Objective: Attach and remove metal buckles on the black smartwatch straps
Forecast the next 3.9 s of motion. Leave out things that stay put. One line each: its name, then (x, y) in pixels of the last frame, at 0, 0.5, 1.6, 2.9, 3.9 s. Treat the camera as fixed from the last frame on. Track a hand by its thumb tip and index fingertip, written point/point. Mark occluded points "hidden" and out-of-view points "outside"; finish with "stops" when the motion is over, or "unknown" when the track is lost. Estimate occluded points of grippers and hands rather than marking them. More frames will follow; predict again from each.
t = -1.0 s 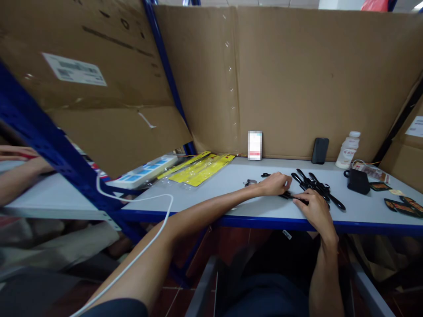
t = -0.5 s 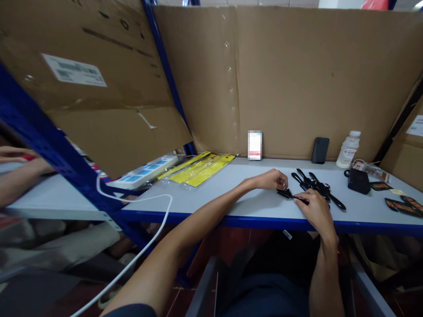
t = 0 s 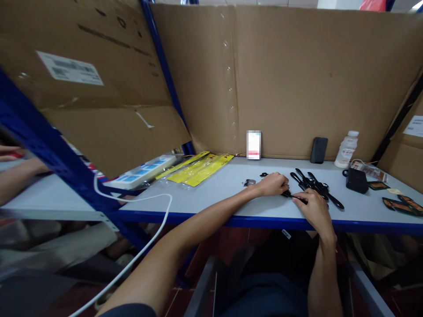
left hand: (285, 186)/(283, 192) (286, 186)/(286, 187) (284, 188)/(290, 188) (288, 187)/(292, 188) (284, 188)/(293, 191)

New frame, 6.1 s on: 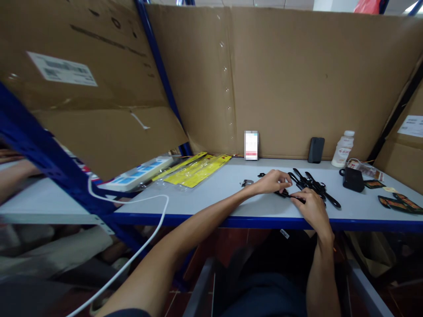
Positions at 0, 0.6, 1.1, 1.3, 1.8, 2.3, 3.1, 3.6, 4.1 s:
left hand: (289, 184)/(291, 187) (293, 184)/(284, 192) (280, 189)/(285, 194) (284, 188)/(285, 189) (286, 187)/(286, 188) (279, 187)/(285, 192) (278, 194)/(274, 194) (278, 195)/(275, 194) (276, 197)/(277, 197)

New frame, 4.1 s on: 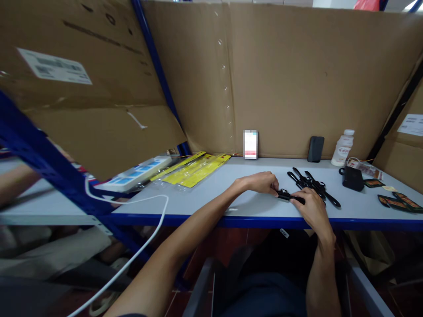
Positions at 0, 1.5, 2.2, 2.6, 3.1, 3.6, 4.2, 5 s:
black watch strap: (284, 195) (287, 196) (288, 195) (288, 195) (288, 195) (309, 184) (331, 188) (327, 185)
left hand: (276, 196)/(277, 196) (288, 193)/(278, 193) (284, 191)/(281, 191) (284, 191)/(282, 191) (285, 179)/(282, 184) (282, 173)/(281, 178) (285, 185)/(286, 188) (256, 172)/(260, 170)
right hand: (293, 198)/(290, 196) (293, 199)/(290, 198) (293, 199)/(289, 197) (293, 199)/(290, 198) (294, 201)/(296, 201) (317, 189)/(317, 190) (339, 197)/(338, 190) (297, 202)/(290, 198)

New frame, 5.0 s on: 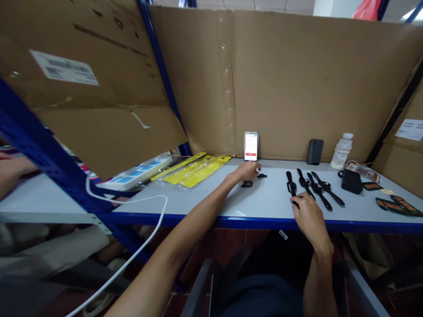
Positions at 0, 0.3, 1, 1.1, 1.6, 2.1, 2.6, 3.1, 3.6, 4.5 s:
black watch strap: (291, 187) (277, 187) (280, 190) (282, 190) (283, 189) (279, 191) stops
square metal watch piece: (247, 184) (247, 184) (247, 184) (247, 184) (247, 184) (247, 184) (247, 184) (247, 184) (247, 183) (277, 181)
small black buckle: (262, 175) (262, 175) (261, 174) (262, 174) (263, 174) (278, 184) (265, 168) (262, 170) (256, 175) (256, 175)
left hand: (256, 173)/(260, 171) (257, 176)/(261, 175) (258, 176)/(264, 174) (260, 177)/(263, 175) (262, 176)/(263, 175) (277, 182)/(280, 183) (263, 166)/(267, 165) (260, 168)/(264, 167) (248, 186)/(249, 179) (278, 181)/(277, 178)
right hand: (296, 203)/(289, 200) (287, 197)/(281, 190) (294, 202)/(292, 198) (296, 203)/(296, 200) (296, 201)/(297, 200) (292, 200)/(292, 198) (283, 198)/(284, 205) (289, 200)/(288, 197) stops

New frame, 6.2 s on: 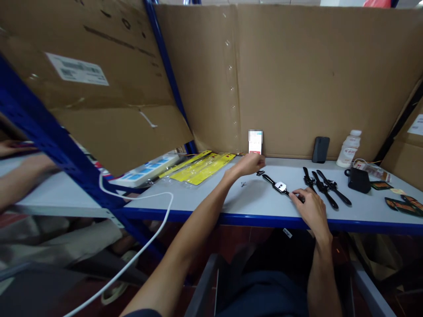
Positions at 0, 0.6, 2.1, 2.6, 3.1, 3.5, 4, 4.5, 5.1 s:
small black buckle: (260, 173) (262, 171) (247, 174) hidden hidden hidden hidden hidden hidden
left hand: (263, 166)/(263, 168) (261, 174)/(258, 172) (248, 176)/(245, 174) (256, 186)/(257, 187) (276, 182)/(278, 184) (278, 183)/(281, 186) stops

